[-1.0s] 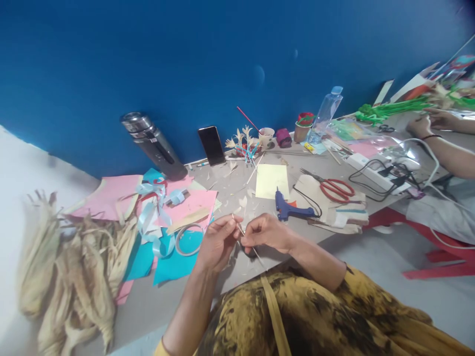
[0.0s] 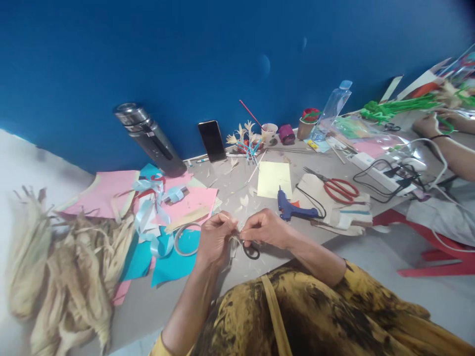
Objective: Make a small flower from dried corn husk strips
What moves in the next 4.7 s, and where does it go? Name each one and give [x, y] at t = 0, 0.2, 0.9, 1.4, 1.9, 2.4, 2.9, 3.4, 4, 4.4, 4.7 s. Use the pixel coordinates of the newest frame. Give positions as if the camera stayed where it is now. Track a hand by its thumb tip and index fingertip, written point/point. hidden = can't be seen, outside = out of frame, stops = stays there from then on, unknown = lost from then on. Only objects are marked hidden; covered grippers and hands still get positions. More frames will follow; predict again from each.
thin corn husk strip: [237, 237] [233, 233] [226, 229] [239, 225] [243, 226] [247, 228] [242, 220] [242, 224] [243, 226] stops
left hand: [239, 219]/[230, 230] [221, 213]/[214, 223] [220, 210]/[219, 215] [238, 215]/[233, 220] [240, 229]/[247, 230] [241, 226]/[240, 230] [239, 221]/[237, 220] [241, 223]/[239, 223] [243, 224]/[241, 225] [245, 226]/[243, 221] [247, 226]/[246, 228]
right hand: [238, 237]/[243, 244] [239, 240]/[252, 239] [252, 204]/[254, 200] [244, 230]/[243, 221] [242, 222]/[244, 226] [244, 220]/[246, 224] [245, 220]/[245, 225] [245, 223]/[246, 229] [244, 225]/[249, 230] [247, 226]/[249, 231] [249, 229]/[250, 233]

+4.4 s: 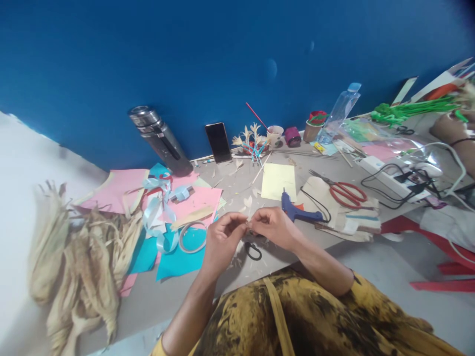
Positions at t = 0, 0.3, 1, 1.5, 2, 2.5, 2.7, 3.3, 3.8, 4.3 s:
thin corn husk strip: [248, 224] [249, 226] [248, 223] [242, 227] [250, 225] [253, 223] [253, 222] [254, 226] [256, 214] [255, 217]
left hand: [248, 226]/[246, 221] [249, 226]/[248, 228] [247, 217]/[241, 221] [241, 212]/[235, 217] [242, 223]/[243, 207] [248, 221]/[250, 226] [245, 223]/[249, 226] [244, 226]/[250, 232] [230, 217]/[235, 213] [246, 218]/[247, 218]
right hand: [249, 227]/[252, 231] [251, 229]/[253, 234] [245, 217]/[243, 232] [247, 224]/[244, 235] [254, 222]/[256, 230] [258, 220]/[259, 229] [260, 218]/[262, 227] [260, 220]/[265, 229] [262, 215]/[261, 222] [264, 219]/[263, 227]

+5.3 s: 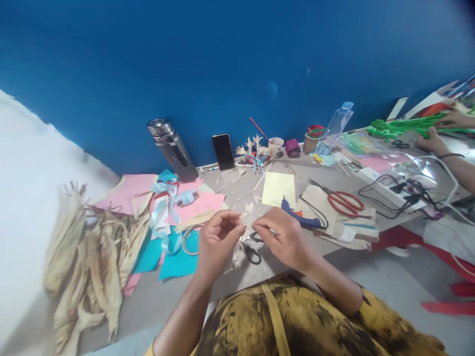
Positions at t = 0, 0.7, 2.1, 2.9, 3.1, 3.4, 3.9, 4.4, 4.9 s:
left hand: [243, 228]/[239, 219] [245, 228]/[244, 231] [248, 226]/[249, 226] [246, 226]/[242, 231] [246, 227]/[241, 232] [247, 225]/[244, 231] [248, 227]/[248, 233] [253, 228]/[257, 228] [252, 230]/[247, 236]
right hand: [256, 226]/[252, 234] [246, 233]/[247, 241] [252, 234]/[256, 241] [253, 236]/[253, 244] [252, 236]/[253, 244] [254, 234]/[254, 243] [252, 237]/[253, 244] [254, 235]/[257, 242] [251, 235]/[254, 246]

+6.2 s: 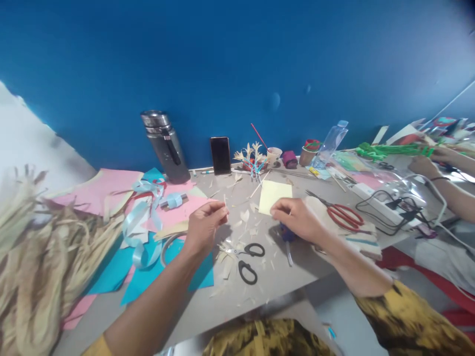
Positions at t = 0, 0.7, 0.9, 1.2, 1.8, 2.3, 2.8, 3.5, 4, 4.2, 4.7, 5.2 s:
thin corn husk strip: [226, 207] [225, 208] [226, 208] [227, 209] [234, 219] [235, 221] [234, 218] [237, 220] [233, 220] [230, 219] stops
pale corn husk petal piece: [253, 207] [253, 207] [253, 207] [254, 204] [240, 214] [237, 214] [235, 208] [236, 208] [233, 208] [230, 206] stops
left hand: [230, 209]/[226, 209] [231, 212]/[225, 215] [232, 212]/[226, 215] [231, 212]/[226, 216] [237, 216]/[231, 219] [237, 218]/[234, 220] [234, 216]/[232, 217] [239, 218]/[235, 220] [234, 217]/[230, 220] [229, 215]/[227, 218] stops
right hand: [274, 216]/[273, 220] [258, 207]/[259, 204] [258, 209]/[258, 201] [260, 205]/[261, 205] [249, 210]/[250, 214] [249, 207]/[248, 212] [235, 213]/[240, 219] [237, 214]/[241, 221] [235, 216]/[236, 222] [231, 218]/[230, 218] [229, 217]/[230, 214] [231, 213]/[232, 219]

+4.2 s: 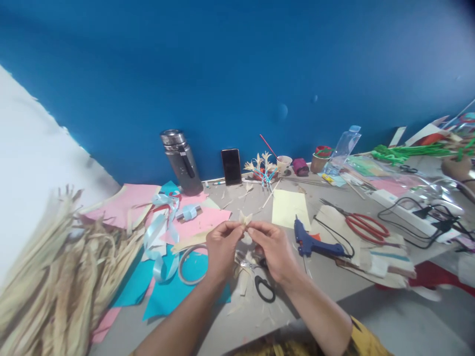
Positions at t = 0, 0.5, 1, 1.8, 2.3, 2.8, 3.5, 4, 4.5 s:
left hand: [244, 226]/[242, 229] [241, 225]/[242, 227] [241, 225]/[242, 227] [242, 223]/[241, 227] [248, 226]/[246, 235] [250, 226]/[247, 234] [253, 228]/[249, 236] [249, 226]/[244, 231] [252, 228]/[245, 231]
right hand: [246, 230]/[245, 229] [245, 229]/[245, 225] [246, 224]/[246, 231] [243, 221]/[248, 229] [250, 224]/[252, 229] [248, 224]/[252, 230] [252, 227]/[254, 233] [319, 244]/[317, 234] [318, 244]/[312, 234]

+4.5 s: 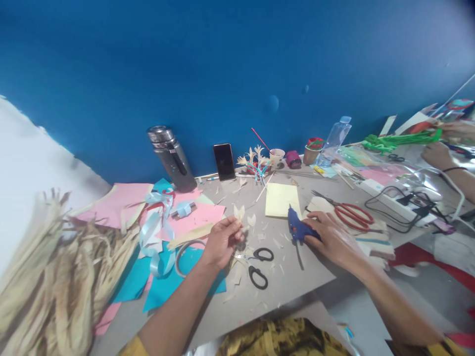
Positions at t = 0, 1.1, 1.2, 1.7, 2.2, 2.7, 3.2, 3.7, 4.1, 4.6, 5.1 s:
thin corn husk strip: [241, 225] [250, 231] stops
pale corn husk petal piece: [239, 213] [252, 219] stops
blue hot glue gun: [298, 228] [282, 253] [282, 253] [282, 253] [283, 253] [297, 238] [303, 235] stops
left hand: [243, 222]/[238, 225] [254, 228]/[250, 234] [255, 229]/[250, 235] [256, 231]/[251, 236] [256, 230]/[252, 235] [253, 231]/[247, 231] [254, 232]/[248, 232] [251, 228]/[248, 233] [248, 228]/[248, 229] stops
right hand: [308, 234]/[303, 225] [292, 260]/[279, 246] [292, 261]/[279, 246] [295, 261]/[282, 246] [293, 258]/[285, 246] [310, 243]/[300, 233] [275, 237]/[269, 233] [254, 231]/[252, 233] [252, 229]/[249, 230] [254, 234]/[248, 228] [254, 233]/[248, 232]

